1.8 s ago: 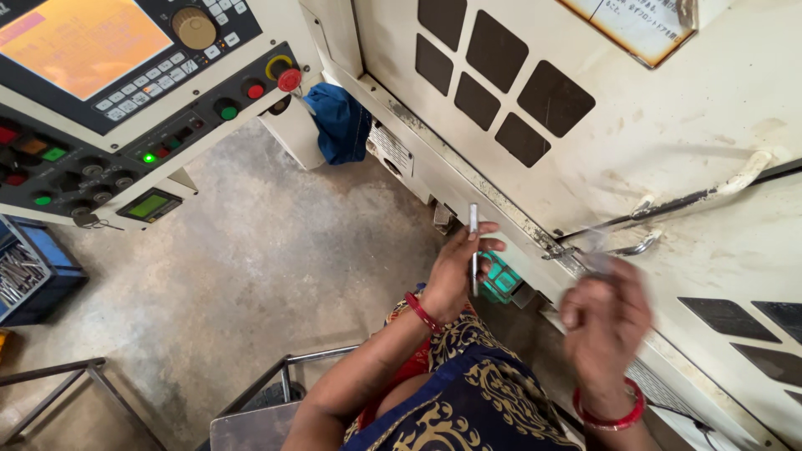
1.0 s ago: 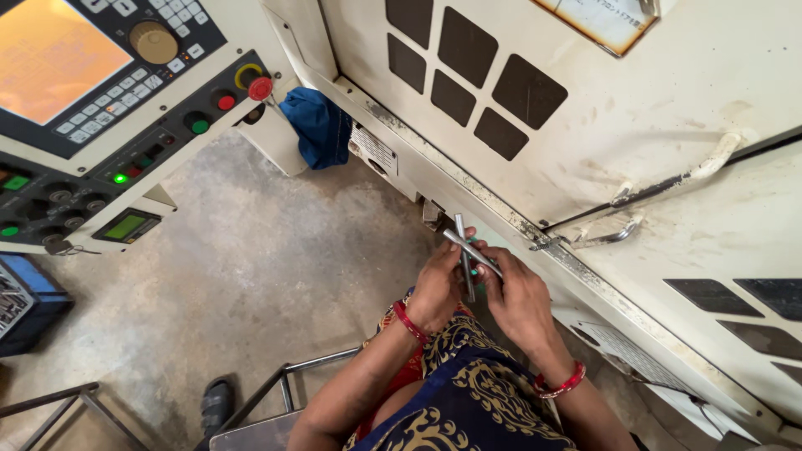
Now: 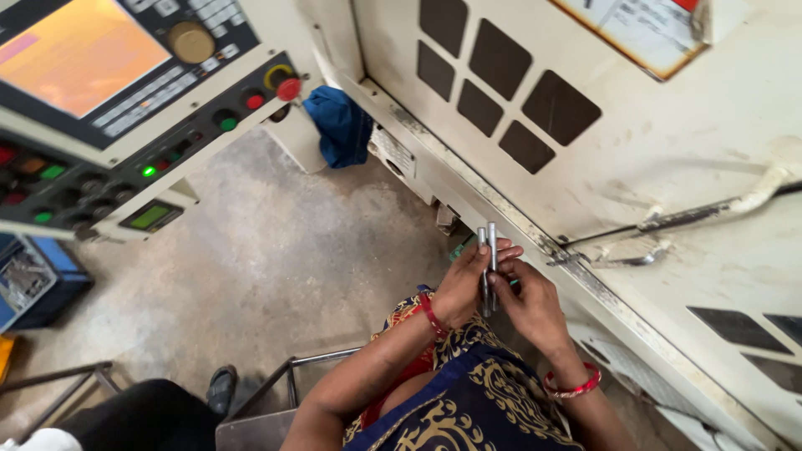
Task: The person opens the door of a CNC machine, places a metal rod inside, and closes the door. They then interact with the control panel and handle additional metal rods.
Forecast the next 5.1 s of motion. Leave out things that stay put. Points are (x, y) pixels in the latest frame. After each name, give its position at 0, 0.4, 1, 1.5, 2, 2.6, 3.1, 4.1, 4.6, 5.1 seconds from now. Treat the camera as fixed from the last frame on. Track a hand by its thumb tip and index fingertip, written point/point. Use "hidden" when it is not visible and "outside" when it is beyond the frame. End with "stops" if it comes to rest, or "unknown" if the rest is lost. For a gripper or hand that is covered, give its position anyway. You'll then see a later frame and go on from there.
shiny machined metal rod: (493, 261) (471, 245) (481, 235) (498, 259) (510, 266) (605, 244) (594, 249) (584, 246) stops
shiny machined metal rod: (484, 266) (502, 261) (505, 268) (515, 281) (577, 406) outside outside outside outside outside
left hand: (483, 242)/(507, 241) (467, 218)/(496, 225) (475, 224)/(500, 240) (494, 243)/(522, 256) (524, 268)/(532, 247) (622, 252)/(639, 229) (616, 244)/(620, 232) (616, 233)/(612, 224) stops
right hand: (495, 277)/(499, 269) (520, 281)/(516, 269) (511, 287)/(511, 267) (529, 307)/(526, 292) (581, 388)/(567, 384) outside outside outside outside outside

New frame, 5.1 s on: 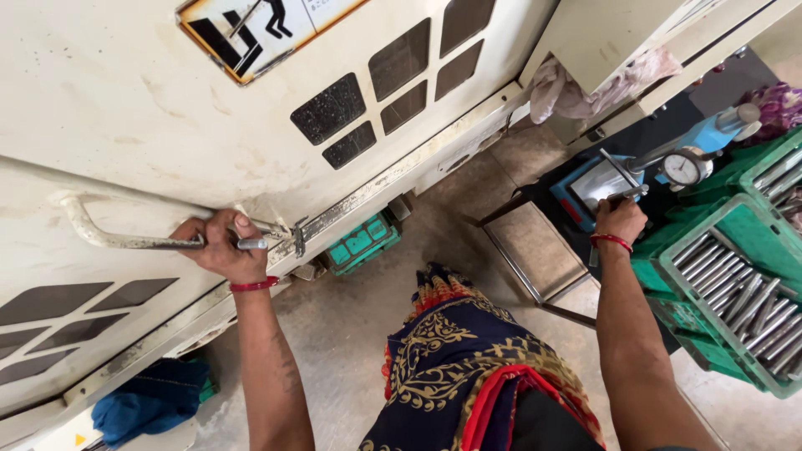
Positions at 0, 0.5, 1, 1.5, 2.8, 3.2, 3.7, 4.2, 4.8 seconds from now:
shiny machined metal rod: (251, 244) (251, 245) (251, 245) (248, 245) (437, 258) (470, 253) (626, 207) (616, 203) (613, 204)
shiny machined metal rod: (627, 194) (632, 187) (636, 184) (636, 184) (429, 261) (368, 252) (357, 203) stops
left hand: (240, 214)/(233, 212) (238, 214)/(232, 211) (238, 215)/(232, 210) (236, 213)/(230, 211) (432, 247)/(445, 237) (374, 239)/(381, 222) (364, 205)/(365, 189) (361, 196)/(362, 185) (359, 197)/(360, 189)
right hand: (600, 194)/(614, 196) (604, 191)/(621, 196) (608, 188)/(626, 190) (609, 187)/(625, 189) (436, 268)/(440, 258) (467, 248)/(463, 248) (611, 202)/(618, 200) (593, 197)/(604, 198) (591, 199)/(600, 199)

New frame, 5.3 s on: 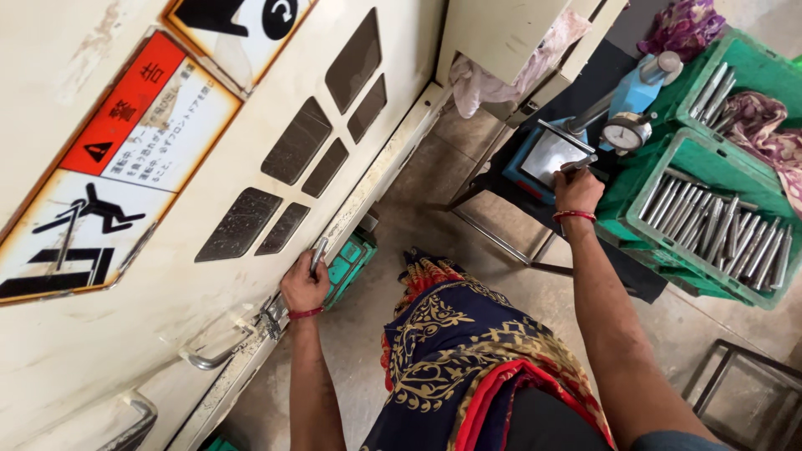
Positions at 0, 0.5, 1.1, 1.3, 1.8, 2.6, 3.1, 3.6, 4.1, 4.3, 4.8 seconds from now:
shiny machined metal rod: (576, 164) (580, 154) (582, 151) (586, 151) (619, 202) (439, 297) (382, 340) (405, 320) (400, 319) (406, 323) (400, 320)
shiny machined metal rod: (318, 257) (318, 254) (318, 253) (318, 254) (319, 255) (431, 298) (376, 346) (400, 326) (396, 325) (403, 330) (397, 326)
small flat metal snap gauge: (598, 192) (598, 192) (598, 192) (598, 192) (598, 192) (598, 192) hidden hidden hidden hidden (600, 172)
left hand: (320, 254)/(317, 245) (320, 254)/(316, 243) (320, 254)/(316, 245) (320, 254)/(316, 245) (325, 250)/(318, 248) (439, 303)/(446, 296) (375, 328)/(379, 320) (395, 310)/(399, 305) (390, 314)/(394, 307) (395, 318)/(399, 312) (389, 316)/(393, 308)
right hand: (552, 166)/(564, 166) (558, 158)/(570, 158) (560, 155)/(570, 152) (561, 150)/(568, 150) (606, 187)/(591, 191) (441, 325)/(439, 312) (577, 181)/(583, 178) (579, 169)/(589, 162) (582, 182)/(594, 173) (573, 185)/(592, 176) (587, 170)/(602, 161)

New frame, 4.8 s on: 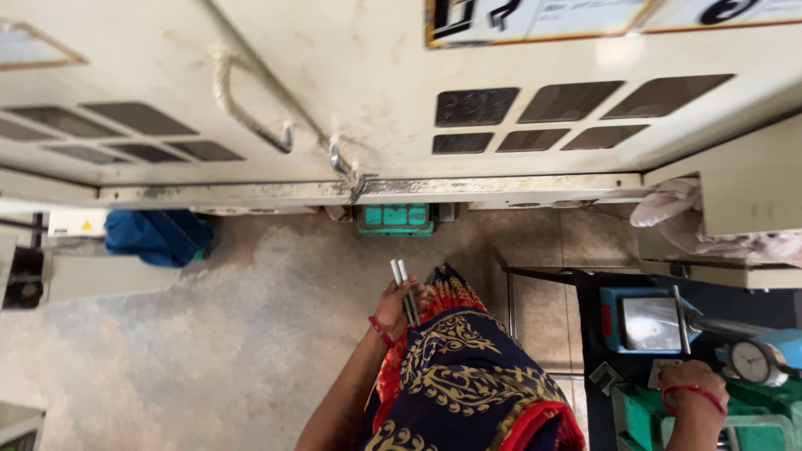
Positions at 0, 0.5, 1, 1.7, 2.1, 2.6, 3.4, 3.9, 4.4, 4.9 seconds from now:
shiny machined metal rod: (410, 289) (419, 301) (376, 307) (395, 322) (381, 349) (374, 360) (362, 353) (357, 348) (361, 331) (351, 320)
shiny machined metal rod: (403, 291) (412, 302) (368, 309) (380, 326) (361, 360) (360, 368) (349, 364) (332, 352) (347, 340) (331, 328)
small flat metal snap gauge: (664, 372) (393, 308) (344, 347) (327, 359) (323, 384) (326, 379) (324, 379) (308, 365) (317, 328) (303, 331)
left hand: (407, 279)/(415, 278) (392, 279)/(426, 286) (355, 311)/(382, 299) (349, 324)/(360, 317) (347, 332)/(363, 338) (357, 333)/(375, 340) (354, 328)/(371, 336) (338, 316)/(355, 325) (338, 299)/(355, 305) (334, 297)/(353, 309)
right hand: (653, 360)/(672, 369) (421, 313)/(420, 298) (376, 345)/(377, 319) (396, 346)/(390, 348) (377, 369)/(382, 372) (361, 381)/(369, 369) (355, 378)/(365, 366) (346, 363)/(345, 346) (335, 351)/(354, 336) (346, 336)/(346, 320)

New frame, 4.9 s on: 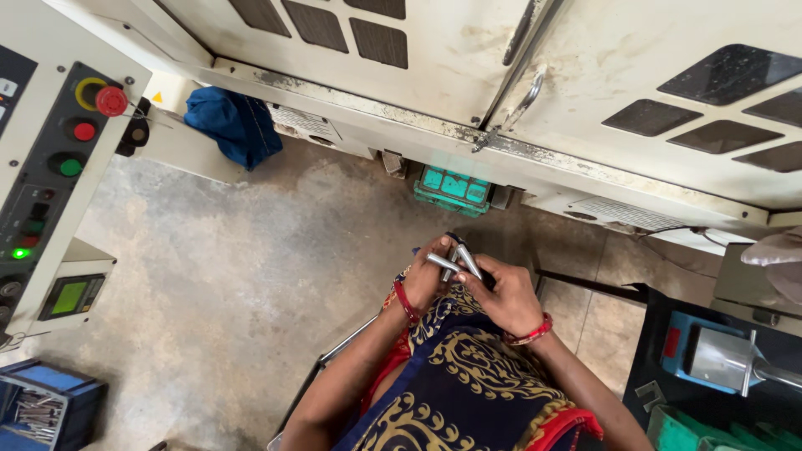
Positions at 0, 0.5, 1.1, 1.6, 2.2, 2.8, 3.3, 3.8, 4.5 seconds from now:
shiny machined metal rod: (470, 263) (493, 252) (495, 262) (475, 277) (524, 299) (658, 445) outside outside hidden
shiny machined metal rod: (446, 264) (499, 262) (469, 258) (448, 279) (518, 301) (652, 450) outside outside hidden
small flat metal snap gauge: (451, 254) (452, 256) (448, 264) (454, 267) (449, 279) (474, 269) (509, 284) (510, 285) (620, 349)
left hand: (444, 237)/(458, 255) (447, 240)/(459, 252) (443, 244)/(455, 256) (449, 251)/(458, 268) (446, 257)/(454, 270) (472, 247)/(473, 260) (507, 258)/(504, 274) (503, 263)/(505, 266) (606, 345)/(630, 330)
right hand: (462, 277)/(462, 261) (479, 265)/(478, 263) (483, 280)/(477, 269) (465, 294)/(463, 289) (498, 296)/(496, 305) (688, 443)/(686, 437) outside outside (612, 349)/(611, 338)

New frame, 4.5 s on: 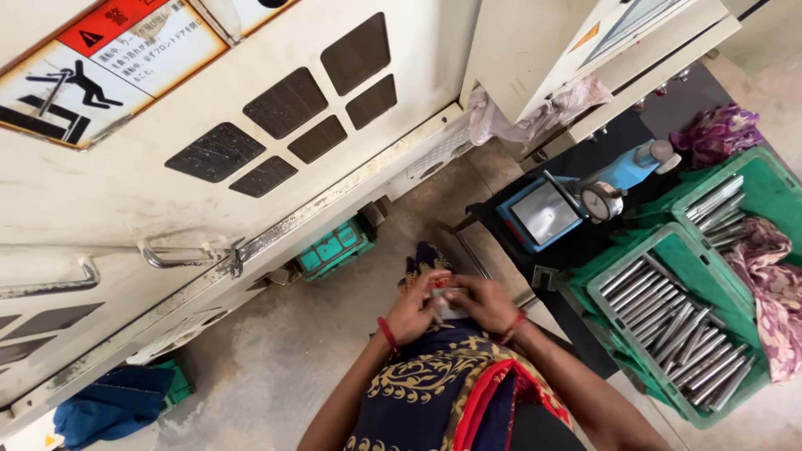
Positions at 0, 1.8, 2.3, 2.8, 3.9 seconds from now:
small flat metal snap gauge: (444, 298) (542, 255) (542, 255) (542, 255) hidden
left hand: (443, 299)/(446, 272) (382, 292)/(393, 287) (386, 291)/(396, 287) (425, 282)/(439, 275) (260, 344)/(267, 328)
right hand: (453, 294)/(449, 284) (646, 240)/(650, 251) unknown

